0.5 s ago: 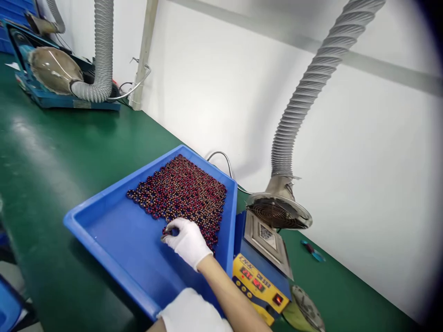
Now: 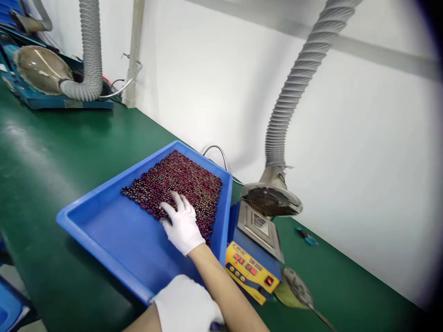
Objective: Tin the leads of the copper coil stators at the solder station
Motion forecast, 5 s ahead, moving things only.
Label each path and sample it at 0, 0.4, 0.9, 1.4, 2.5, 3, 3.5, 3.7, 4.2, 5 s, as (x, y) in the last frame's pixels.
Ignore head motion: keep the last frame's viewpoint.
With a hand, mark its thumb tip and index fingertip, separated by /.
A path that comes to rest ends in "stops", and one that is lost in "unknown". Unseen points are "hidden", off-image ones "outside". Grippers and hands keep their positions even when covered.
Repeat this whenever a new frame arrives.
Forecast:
copper coil stator: hidden (256, 329) (270, 312) outside (334, 321) (324, 305) (343, 315) (348, 325) (334, 309) (341, 325)
left hand: outside/(221, 328) outside (220, 309)/(221, 306) outside (346, 329)/outside (341, 321)/(375, 328) (309, 309)/(369, 309) outside (321, 319)/(347, 289) (318, 314)/(354, 321)
right hand: (164, 219)/(161, 205) (247, 314)/(241, 308) (255, 304)/(256, 295) outside (328, 311)/(307, 283) (296, 283)/(280, 266) outside/(353, 309) outside/(336, 299) (364, 330)/(324, 285) (346, 328)/(308, 282)

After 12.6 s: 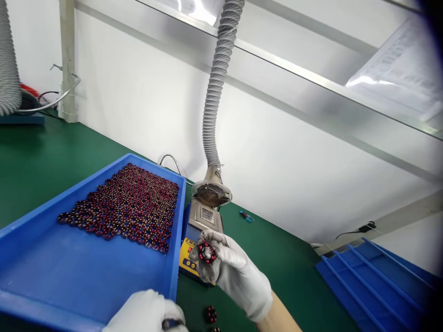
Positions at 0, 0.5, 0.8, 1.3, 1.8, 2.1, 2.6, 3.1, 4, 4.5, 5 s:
copper coil stator: (207, 252) (125, 253) (120, 238) hidden hidden hidden hidden hidden hidden hidden hidden
copper coil stator: hidden hidden hidden hidden (241, 287) (264, 270) (257, 301) (242, 273) (233, 261) (229, 264) (241, 266)
left hand: (178, 329)/(178, 331) (193, 330)/(187, 331) unknown
right hand: (217, 250)/(204, 244) (121, 258)/(124, 254) (118, 248)/(114, 240) (207, 305)/(203, 304) (244, 285)/(238, 268) (279, 276)/(259, 251) (260, 292)/(260, 291) (244, 275)/(245, 267) (232, 258)/(229, 250) (239, 264)/(227, 247) (251, 268)/(239, 252)

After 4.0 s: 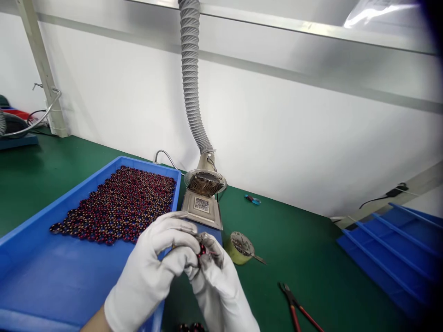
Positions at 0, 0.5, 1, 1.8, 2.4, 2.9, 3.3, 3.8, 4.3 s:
copper coil stator: (200, 252) (195, 255) (206, 256) (200, 267) (202, 262) (199, 259) (196, 261) (201, 248) (199, 265)
left hand: (182, 244)/(196, 254) (193, 262)/(209, 250) (187, 262)/(201, 247) (185, 260)/(194, 268) (193, 262)/(193, 264) (178, 254)/(182, 239) (168, 252)/(177, 255) (180, 260)/(192, 269) (183, 234)/(186, 235)
right hand: (201, 248)/(203, 239) (205, 254)/(198, 237) (215, 257)/(207, 241) (205, 247)/(196, 241) (204, 236)/(199, 244) (204, 238)/(194, 241) (202, 238)/(198, 245) (200, 242)/(206, 245) (190, 265)/(197, 290)

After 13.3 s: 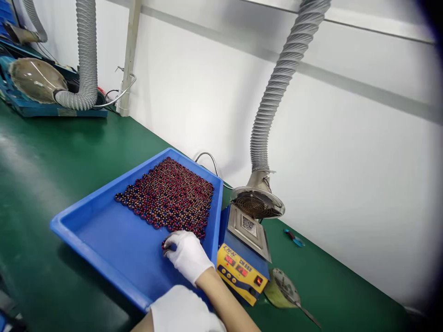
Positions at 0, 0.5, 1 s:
right hand: (168, 249)/(164, 249) (216, 251)/(207, 242) outside

